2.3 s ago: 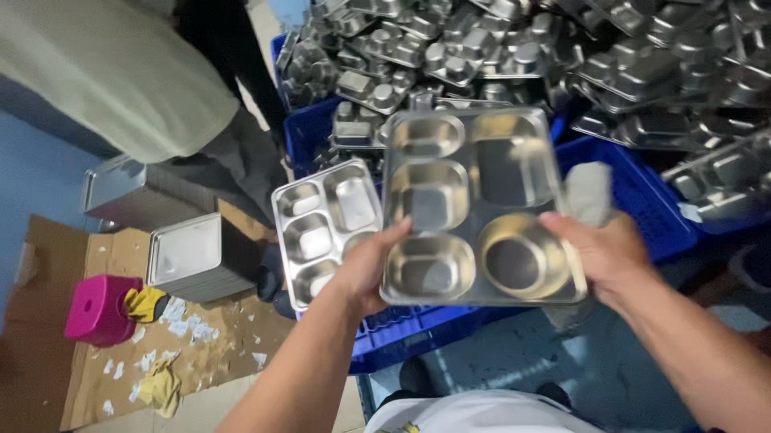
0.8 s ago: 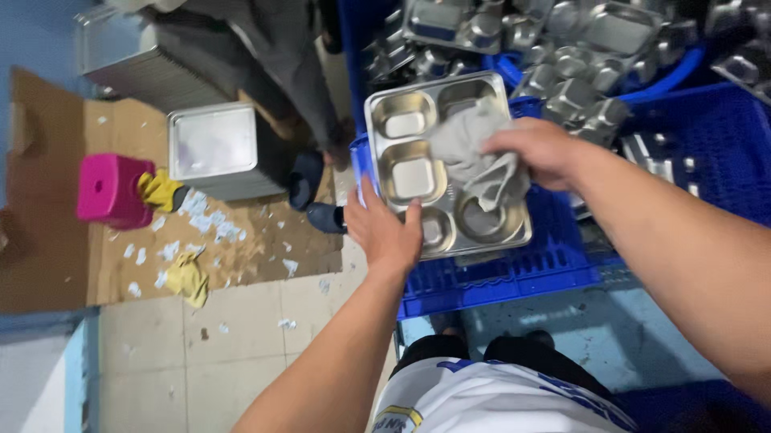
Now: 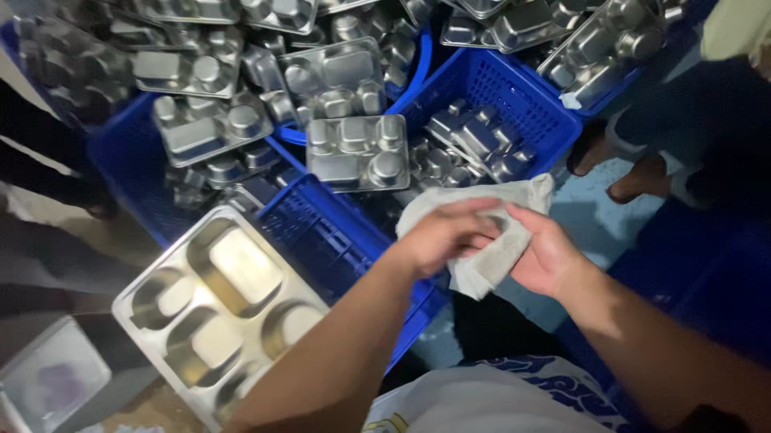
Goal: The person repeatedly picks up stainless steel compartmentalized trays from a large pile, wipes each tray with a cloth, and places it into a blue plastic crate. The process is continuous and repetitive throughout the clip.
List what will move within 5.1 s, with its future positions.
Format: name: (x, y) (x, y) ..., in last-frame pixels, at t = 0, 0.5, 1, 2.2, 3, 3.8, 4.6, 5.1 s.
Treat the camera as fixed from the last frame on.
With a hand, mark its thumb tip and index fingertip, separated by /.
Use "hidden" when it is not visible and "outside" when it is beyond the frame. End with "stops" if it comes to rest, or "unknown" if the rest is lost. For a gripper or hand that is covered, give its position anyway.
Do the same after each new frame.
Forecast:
light grey cloth: (482, 231) (560, 194) (543, 185) outside outside outside outside (767, 148)
steel compartment tray: (357, 153) (344, 148) (350, 149) (529, 184) outside outside outside (559, 38)
left hand: (482, 227)/(490, 204) (383, 170)/(394, 181) (384, 169)/(369, 161) outside unknown
right hand: (509, 203)/(478, 210) (586, 185)/(568, 184) (558, 185)/(534, 180) (565, 112)/outside outside outside unknown

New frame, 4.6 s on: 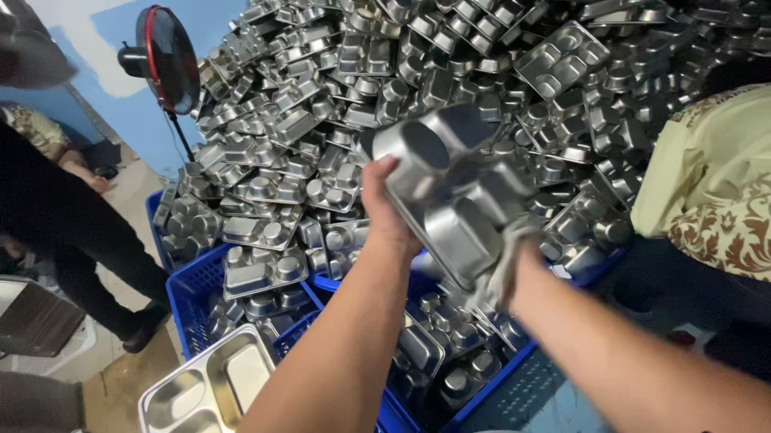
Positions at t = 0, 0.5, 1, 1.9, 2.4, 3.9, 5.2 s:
light grey cloth: (504, 267) (554, 300) (441, 279) (473, 369) (528, 372) (475, 244) (500, 179)
steel compartment tray: (452, 198) (464, 239) (208, 316) (274, 265) stops
steel compartment tray: hidden hidden hidden (390, 331) (421, 317) (483, 306) (485, 248)
left hand: (386, 161)/(409, 151) (437, 245)/(419, 198) (300, 321)/(303, 297) (416, 372)/(398, 336) (448, 367)/(440, 358) (448, 258)/(454, 280) (480, 153)/(487, 164)
right hand: (526, 151)/(474, 169) (530, 234)/(518, 241) (413, 278)/(419, 277) (485, 353)/(470, 354) (546, 354)/(532, 355) (474, 260)/(468, 255) (468, 199)/(486, 145)

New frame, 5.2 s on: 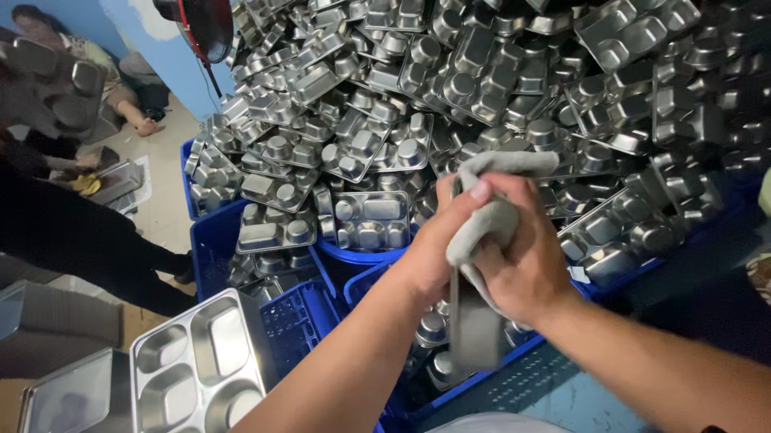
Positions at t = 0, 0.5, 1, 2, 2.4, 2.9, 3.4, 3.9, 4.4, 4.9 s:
light grey cloth: (492, 216) (497, 219) (497, 298) (557, 230) (608, 179) (639, 211) (538, 157) (520, 134) (657, 188) (521, 294)
steel compartment tray: (475, 277) (494, 200) (476, 178) (506, 202) (475, 203) (488, 232) (484, 215) (489, 252) (510, 248) (444, 186)
left hand: (474, 186)/(491, 185) (461, 122)/(487, 103) (435, 137)/(454, 83) (464, 199)/(496, 114) (354, 181)/(427, 126) (356, 195)/(435, 152) (470, 219)/(473, 139) (484, 248)/(489, 157) (387, 197)/(475, 151) (357, 148)/(406, 122)
right hand: (455, 235)/(483, 176) (478, 238)/(549, 134) (475, 297)/(498, 228) (539, 211)/(596, 163) (591, 193)/(648, 96) (639, 156)/(621, 163) (533, 159)/(512, 150) (511, 142)/(508, 125) (592, 103)/(555, 122) (502, 210)/(473, 221)

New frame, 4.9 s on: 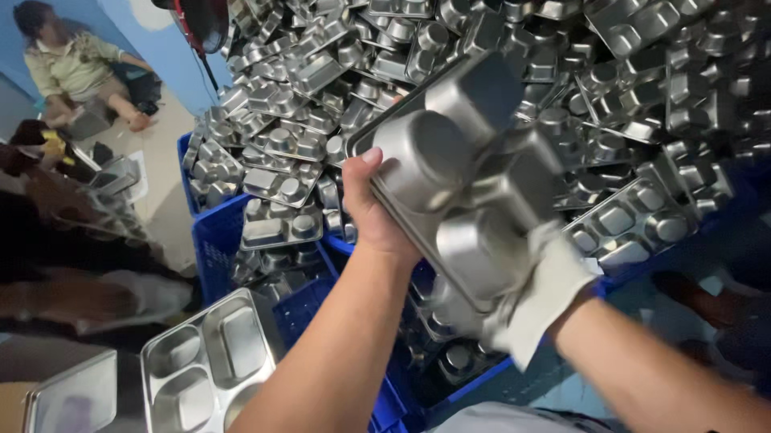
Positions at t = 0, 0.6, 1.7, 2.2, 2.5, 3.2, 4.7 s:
light grey cloth: (538, 295) (502, 177) (525, 211) (570, 194) (592, 138) (603, 132) (339, 283)
steel compartment tray: (460, 186) (485, 152) (480, 89) (530, 77) (521, 82) (591, 83) (238, 278)
left hand: (367, 150)/(419, 117) (449, 150)/(445, 124) (509, 160)/(471, 72) (434, 141)/(419, 149) (423, 134)/(451, 128) (473, 127)/(491, 127) (210, 353)/(221, 331)
right hand: (518, 207)/(485, 218) (495, 135)/(479, 138) (506, 123)/(474, 152) (574, 125)/(565, 127) (566, 115)/(605, 83) (566, 106)/(574, 85) (345, 264)/(327, 266)

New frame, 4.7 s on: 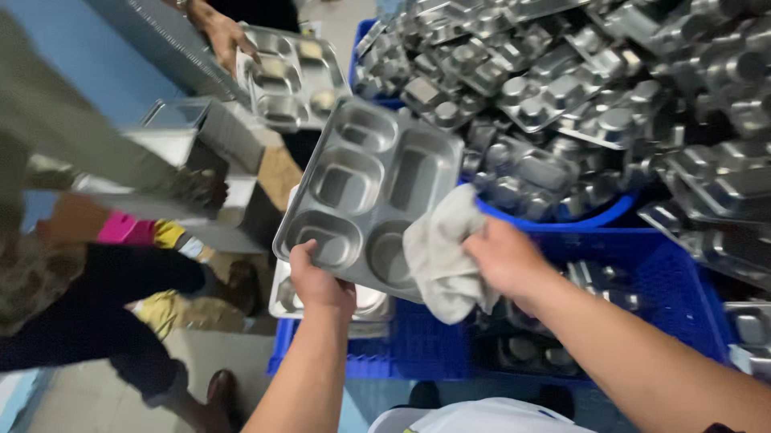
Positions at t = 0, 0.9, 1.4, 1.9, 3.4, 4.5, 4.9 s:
light grey cloth: (448, 255) (507, 302) outside outside outside (661, 349) (718, 367)
steel compartment tray: (371, 198) (316, 265) (380, 302) hidden hidden hidden hidden
steel compartment tray: hidden hidden hidden hidden (588, 347) (643, 358) (672, 362)
steel compartment tray: hidden hidden hidden hidden hidden (628, 347) (611, 331)
left hand: (312, 242)/(327, 228) (410, 298)/(389, 274) (704, 410)/(696, 380) outside (563, 364)/(564, 363) (634, 354)/(645, 350) (596, 332)/(595, 329)
right hand: (465, 242)/(446, 233) (548, 319)/(531, 294) outside outside outside (639, 377)/(637, 347) (698, 378)/(685, 356)

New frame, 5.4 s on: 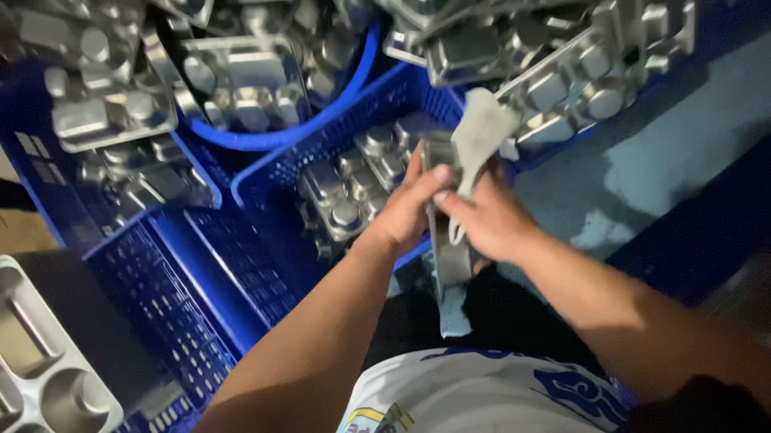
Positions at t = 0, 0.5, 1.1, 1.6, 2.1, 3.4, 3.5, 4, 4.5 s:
light grey cloth: (479, 138) (548, 156) outside (490, 338) (622, 392) outside outside (620, 178) outside
steel compartment tray: (446, 216) (506, 230) (663, 203) (538, 53) outside hidden hidden hidden hidden
left hand: (444, 171)/(443, 144) (481, 105)/(541, 121) unknown
right hand: (440, 198)/(454, 155) (520, 182)/(559, 94) unknown

